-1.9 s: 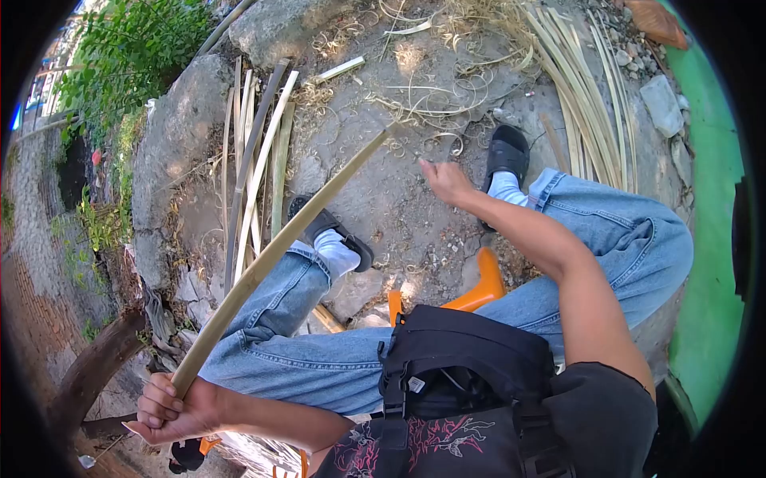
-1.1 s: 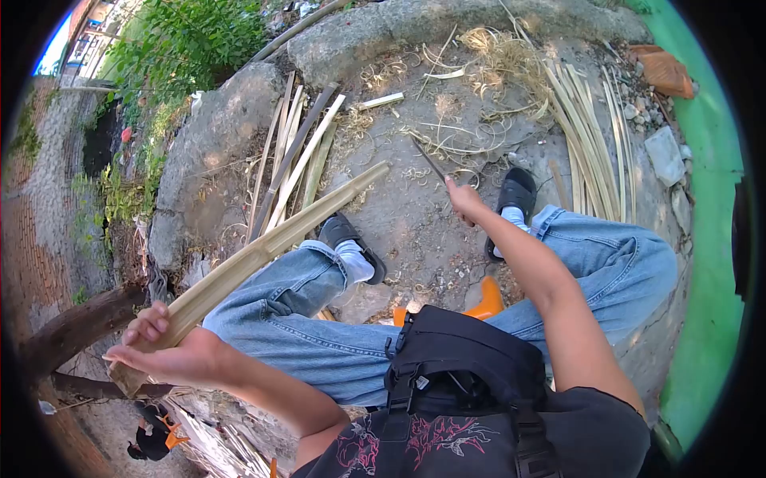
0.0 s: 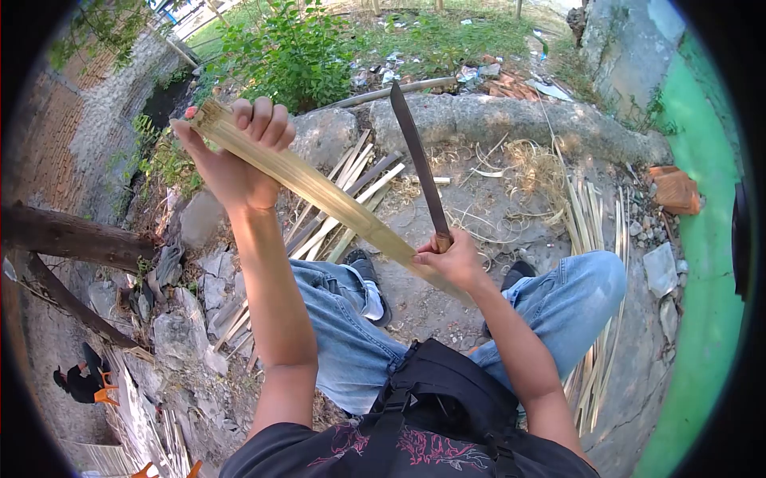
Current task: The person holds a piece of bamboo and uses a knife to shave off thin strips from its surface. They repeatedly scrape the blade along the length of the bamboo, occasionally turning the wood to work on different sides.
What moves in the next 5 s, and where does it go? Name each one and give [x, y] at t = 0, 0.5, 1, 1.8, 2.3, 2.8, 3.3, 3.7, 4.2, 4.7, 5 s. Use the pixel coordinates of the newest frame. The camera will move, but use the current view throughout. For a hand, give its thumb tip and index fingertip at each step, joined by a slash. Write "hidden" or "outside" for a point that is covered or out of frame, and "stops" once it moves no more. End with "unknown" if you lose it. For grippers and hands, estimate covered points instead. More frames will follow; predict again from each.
long flat bamboo slat: [353, 216] [511, 164] [488, 212] [381, 212] [356, 212] [356, 212] [357, 218] [360, 221] stops
machete with dark blade and wooden handle: [420, 165] [575, 171] [582, 201] [444, 207] [445, 228] [436, 232] [386, 230] [383, 223] [425, 241] [418, 240] [431, 247]
left hand: [175, 122]/[239, 125] [464, 265]/[440, 275] [470, 255]/[447, 236] [348, 171]/[349, 194] [211, 198]/[267, 190] [187, 203]/[253, 181] [205, 209]/[246, 219] [208, 214]/[260, 225] [203, 234]/[257, 237] [194, 226]/[247, 230] [210, 225]/[249, 237]
right hand: [419, 257]/[434, 250] [506, 191]/[518, 208] [524, 205]/[534, 218] [439, 258]/[454, 266] [450, 246]/[464, 274] [452, 253]/[463, 280] [425, 258]/[431, 289] [422, 260]/[425, 290] [436, 266]/[439, 291] [430, 261]/[434, 289] [436, 266]/[439, 291]

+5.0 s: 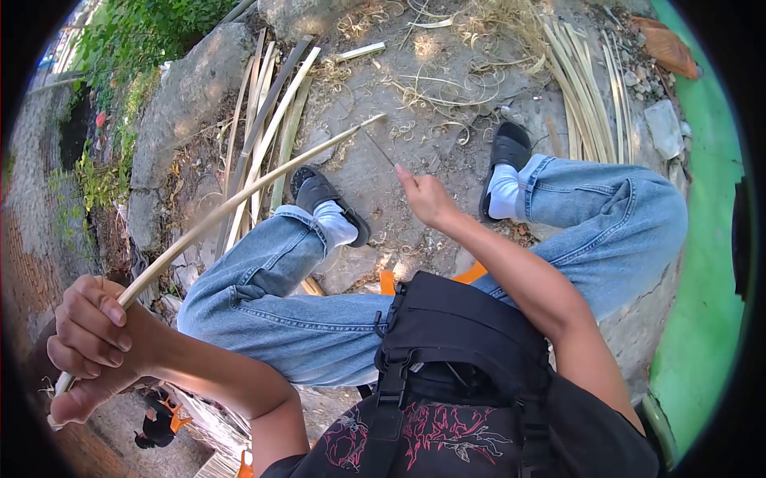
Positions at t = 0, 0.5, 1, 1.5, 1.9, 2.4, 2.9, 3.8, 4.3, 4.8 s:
long flat bamboo slat: [225, 208] [229, 194] [226, 189] [231, 186] [231, 182] [231, 181] [229, 185] [220, 187] [217, 187] [202, 194]
machete with dark blade and wooden handle: [378, 148] [349, 140] [242, 192] [279, 163] [286, 154] [362, 157] [384, 141] [399, 142] [327, 142] [400, 150]
left hand: [68, 417]/[98, 373] [40, 363]/[79, 360] [39, 321]/[77, 340] [35, 317]/[77, 344] [33, 314]/[72, 343] [37, 318]/[72, 345] [36, 310]/[74, 343] [39, 326]/[75, 339] [37, 296]/[73, 323] [30, 310]/[67, 319]
right hand: [394, 174]/[411, 204] [374, 181]/[391, 211] [328, 223]/[362, 249] [353, 191]/[372, 224] [333, 212]/[364, 218] [383, 206]/[392, 208] [395, 199]/[403, 200] [419, 192]/[424, 197] [381, 191]/[386, 191] [398, 192]/[401, 198]

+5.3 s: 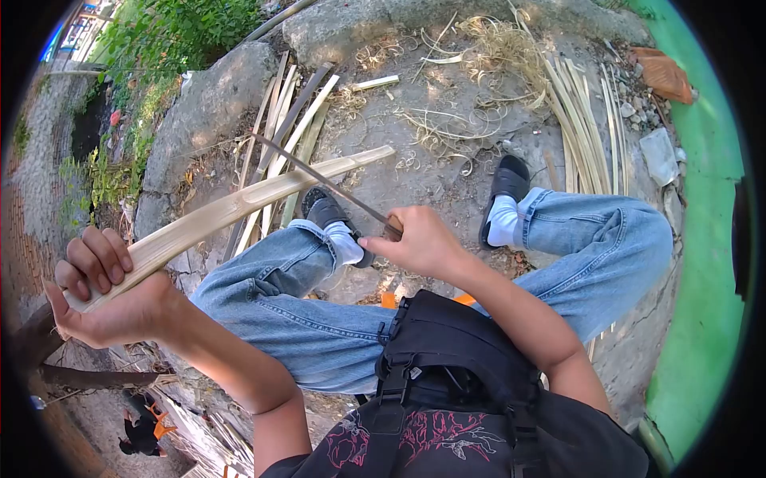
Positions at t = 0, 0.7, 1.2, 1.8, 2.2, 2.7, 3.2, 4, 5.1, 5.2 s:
long flat bamboo slat: [237, 204] [251, 206] [268, 207] [259, 226] [267, 236] [278, 232] [277, 228] [276, 218] stops
machete with dark blade and wooden handle: [328, 184] [306, 196] [254, 234] [236, 241] [252, 236] [255, 231] [267, 223] [310, 195] [305, 184] [384, 173]
left hand: [49, 286]/[84, 294] [69, 281]/[96, 303] [67, 298]/[99, 325] [56, 332]/[105, 341] [65, 344]/[117, 356] [75, 351]/[123, 363] [73, 337]/[116, 353] [67, 401]/[104, 325] [81, 426]/[106, 329] [82, 430]/[106, 333]
right hand: [375, 242]/[401, 241] [367, 247]/[378, 250] [343, 269]/[354, 269] [328, 292]/[338, 285] [349, 284]/[359, 282] [351, 276]/[364, 274] [360, 269]/[369, 269] [367, 258]/[376, 257] [371, 246]/[374, 246] [413, 224]/[415, 224]

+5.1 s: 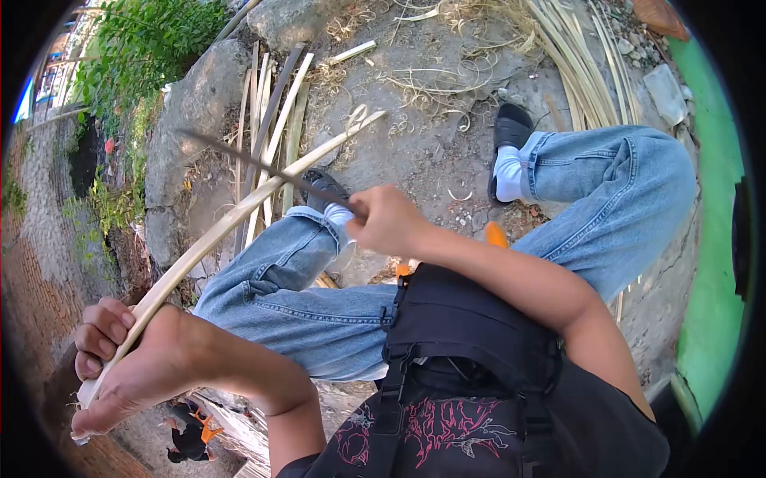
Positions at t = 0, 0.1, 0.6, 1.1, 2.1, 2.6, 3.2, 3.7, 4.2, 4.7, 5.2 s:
long flat bamboo slat: [232, 219] [230, 220] [233, 209] [230, 217] [241, 217] [240, 210] [243, 206] [245, 211] [236, 207] stops
machete with dark blade and wooden handle: [278, 172] [367, 142] [406, 144] [241, 203] [238, 204] [276, 164] [352, 154] [350, 145] [356, 148] [348, 149] [302, 155]
left hand: [82, 445]/[95, 360] [83, 449]/[94, 364] [71, 414]/[90, 350] [86, 431]/[99, 363] [86, 447]/[103, 370] [94, 443]/[102, 372] [92, 434]/[105, 371] [103, 453]/[106, 378] [77, 420]/[101, 364] [72, 418]/[93, 356] [74, 424]/[94, 361]
right hand: [359, 224]/[364, 223] [407, 191]/[411, 191] [430, 188]/[435, 189] [326, 252]/[336, 245] [342, 240]/[340, 227] [355, 216]/[362, 214] [387, 207]/[389, 204] [396, 200]/[401, 199] [398, 199]/[402, 198] [383, 203]/[389, 203] [356, 204]/[359, 202]

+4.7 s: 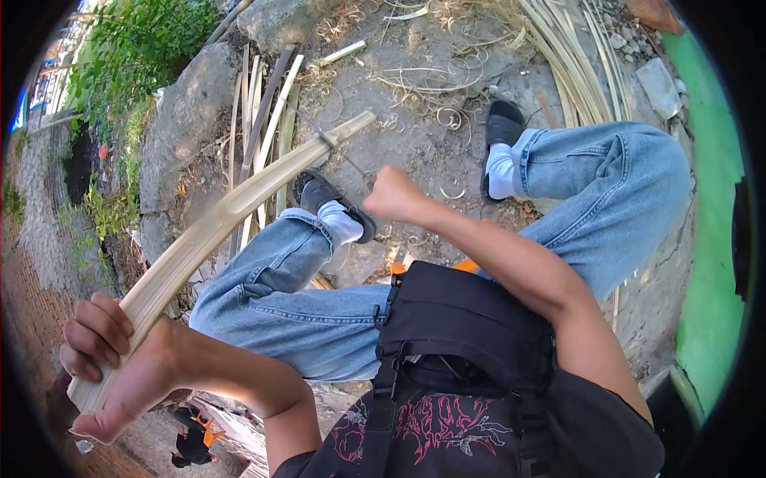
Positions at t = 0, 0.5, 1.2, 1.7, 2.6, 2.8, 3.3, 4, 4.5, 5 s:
long flat bamboo slat: [226, 213] [227, 210] [224, 220] [192, 235] [210, 211] [216, 215] [209, 210] [213, 202] [200, 207] [197, 210]
machete with dark blade and wooden handle: [337, 151] [292, 158] [330, 162] [373, 145] [361, 148] [272, 152] [352, 139] [321, 128] [385, 128] [385, 123]
left hand: [74, 424]/[93, 364] [76, 430]/[94, 369] [88, 437]/[99, 376] [84, 440]/[93, 370] [77, 426]/[105, 370] [82, 430]/[108, 373] [68, 388]/[101, 363] [60, 351]/[94, 357] [57, 328]/[93, 347] [59, 324]/[96, 346]
right hand: [374, 204]/[380, 204] [346, 206]/[350, 203] [370, 206]/[376, 206] [391, 186]/[401, 192] [379, 191]/[390, 193] [349, 201]/[362, 199] [382, 181]/[391, 183] [376, 166]/[381, 164] [409, 164]/[413, 163] [407, 162]/[411, 160]

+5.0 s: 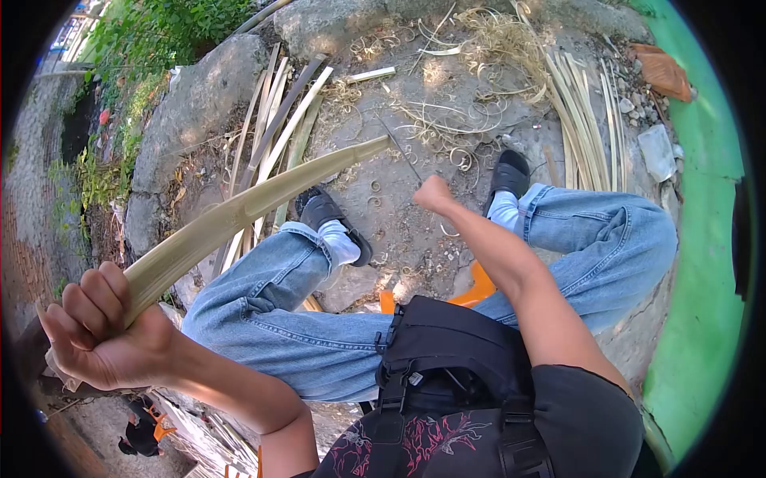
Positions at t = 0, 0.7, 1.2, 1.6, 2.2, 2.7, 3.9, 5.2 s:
long flat bamboo slat: [237, 213] [227, 221] [227, 224] [236, 215] [244, 214] [242, 217] [246, 211] [253, 204]
machete with dark blade and wooden handle: [403, 154] [353, 188] [378, 168] [362, 182] [281, 200] [272, 201] [362, 167] [346, 177]
left hand: [48, 317]/[90, 348] [57, 385]/[83, 324] [55, 394]/[83, 333] [54, 390]/[83, 329] [61, 397]/[87, 332] [59, 396]/[86, 335] [59, 399]/[87, 343] [57, 397]/[84, 335]
right hand: [418, 196]/[421, 194] [385, 235]/[392, 235] [397, 225]/[400, 223] [388, 232]/[392, 230] [353, 248]/[359, 249] [359, 254]/[361, 249] [398, 234]/[399, 231] [394, 225]/[396, 223]

